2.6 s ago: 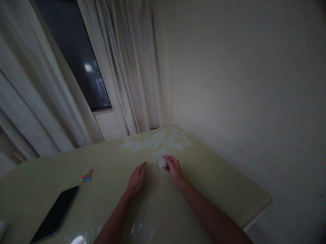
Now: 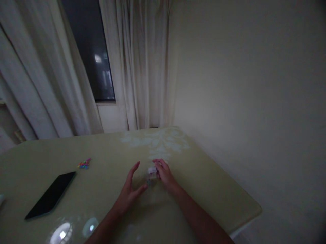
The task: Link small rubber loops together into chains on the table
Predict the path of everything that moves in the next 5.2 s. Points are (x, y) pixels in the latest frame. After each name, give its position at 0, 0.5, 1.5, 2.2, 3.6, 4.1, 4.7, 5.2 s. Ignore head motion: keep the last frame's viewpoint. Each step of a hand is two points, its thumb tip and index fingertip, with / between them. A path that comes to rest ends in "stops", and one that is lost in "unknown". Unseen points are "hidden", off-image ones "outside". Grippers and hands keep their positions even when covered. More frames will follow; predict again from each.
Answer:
small clear plastic box: (152, 171) (124, 175) hidden hidden hidden hidden hidden hidden
left hand: (144, 181)/(138, 163) (125, 179)/(121, 167) (139, 183)/(142, 177) (143, 180)/(143, 181) (142, 182)/(144, 181) stops
right hand: (154, 161)/(152, 162) (155, 169)/(154, 169) (152, 174)/(152, 174) (147, 175)/(148, 176) (145, 180)/(148, 181) (143, 182)/(146, 183) (154, 177)/(153, 177) (153, 176)/(153, 176)

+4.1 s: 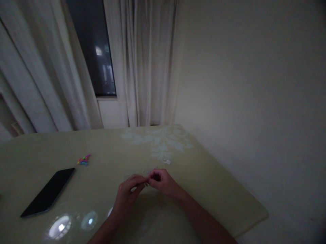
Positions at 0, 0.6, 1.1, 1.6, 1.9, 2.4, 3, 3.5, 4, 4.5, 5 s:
bunch of yellow rubber loops: (147, 183) (145, 181) (145, 181) (147, 182) (144, 182) (145, 182) (144, 182) (145, 183) (117, 177) hidden hidden
left hand: (145, 183)/(148, 182) (145, 182)/(147, 180) (143, 183)/(146, 180) (146, 184)/(148, 181) (143, 182)/(145, 181) (143, 183)/(144, 181) (143, 183)/(145, 181) (144, 182)/(146, 181) (125, 171)/(128, 171) (121, 178)/(130, 174) (121, 178)/(131, 174)
right hand: (146, 182)/(148, 183) (156, 176)/(155, 176) (155, 175)/(155, 175) (148, 182)/(149, 184) (155, 167)/(153, 170) (160, 169)/(158, 169) (148, 177)/(150, 179) (146, 181)/(147, 183) (151, 170)/(151, 169) (153, 174)/(151, 174) (148, 188)/(148, 180)

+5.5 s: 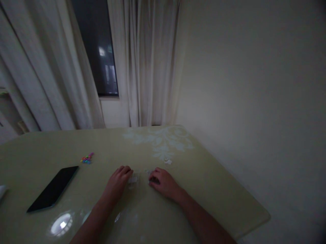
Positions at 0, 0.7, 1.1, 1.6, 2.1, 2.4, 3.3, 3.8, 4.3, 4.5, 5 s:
bunch of blue-green rubber loops: hidden hidden hidden hidden hidden (141, 175) (150, 178) (138, 172) (134, 170) (132, 168) (143, 174)
left hand: (126, 177)/(133, 175) (147, 188)/(150, 189) (144, 187)/(148, 190) (141, 185)/(145, 188) (140, 178)/(143, 180) (140, 174)/(140, 177) (150, 179)/(149, 180) (139, 171)/(135, 172) (135, 169)/(132, 168) (133, 168)/(132, 168) (145, 175)/(143, 173)
right hand: (150, 185)/(149, 181) (158, 180)/(152, 178) (160, 176)/(156, 174) (156, 177)/(153, 176) (151, 190)/(150, 187) (152, 191)/(151, 190) (150, 181)/(150, 181) (151, 173)/(150, 172) (147, 170)/(147, 171) (146, 170)/(146, 170) (148, 173)/(149, 173)

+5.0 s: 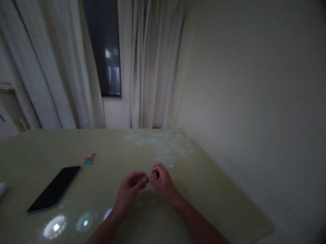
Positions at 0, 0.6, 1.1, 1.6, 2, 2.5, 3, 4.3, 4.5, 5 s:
bunch of blue-green rubber loops: (146, 177) (140, 173) (143, 174) (144, 175) (149, 176) (148, 178) stops
left hand: (148, 178)/(145, 176) (141, 174)/(139, 172) (142, 175)/(141, 173) (143, 176)/(143, 172) (148, 180)/(148, 174) stops
right hand: (151, 176)/(152, 176) (159, 169)/(158, 169) (160, 181)/(160, 181) (157, 178)/(159, 178) (151, 180)/(152, 179) (149, 181)/(149, 180) (151, 179)/(150, 177) (151, 181)/(152, 179) (153, 175)/(154, 175) (159, 172)/(158, 171)

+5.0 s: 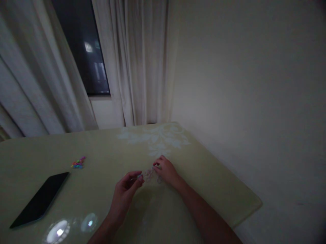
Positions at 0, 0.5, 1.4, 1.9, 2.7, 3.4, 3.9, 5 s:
bunch of blue-green rubber loops: (140, 177) (138, 176) (141, 175) (137, 175) (137, 175) (140, 174) (140, 174) (128, 175)
left hand: (143, 178)/(141, 173) (140, 176)/(140, 173) (141, 176)/(140, 173) (140, 176)/(138, 173) (138, 175)/(138, 172) (141, 176)/(139, 171) (142, 177)/(141, 171) (130, 172)/(133, 171)
right hand: (154, 167)/(153, 166) (154, 165)/(153, 166) (142, 171)/(144, 173) (150, 167)/(149, 167) (151, 172)/(151, 173) (142, 175)/(143, 174) (142, 174)/(142, 171) (149, 163)/(149, 164)

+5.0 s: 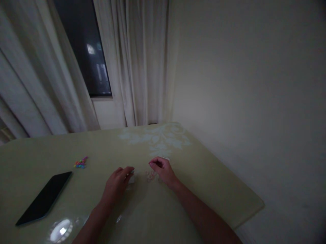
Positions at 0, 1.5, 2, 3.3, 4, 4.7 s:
bunch of blue-green rubber loops: (129, 175) hidden hidden (127, 185) stops
left hand: (131, 172)/(134, 171) (123, 182)/(130, 184) (126, 182)/(131, 186) (136, 176)/(138, 174) (138, 178)/(137, 180) (138, 179)/(141, 177)
right hand: (150, 164)/(150, 165) (150, 175)/(149, 174) (148, 172)/(148, 172) (146, 172)/(146, 171) (145, 171)/(146, 175) (156, 161)/(155, 162)

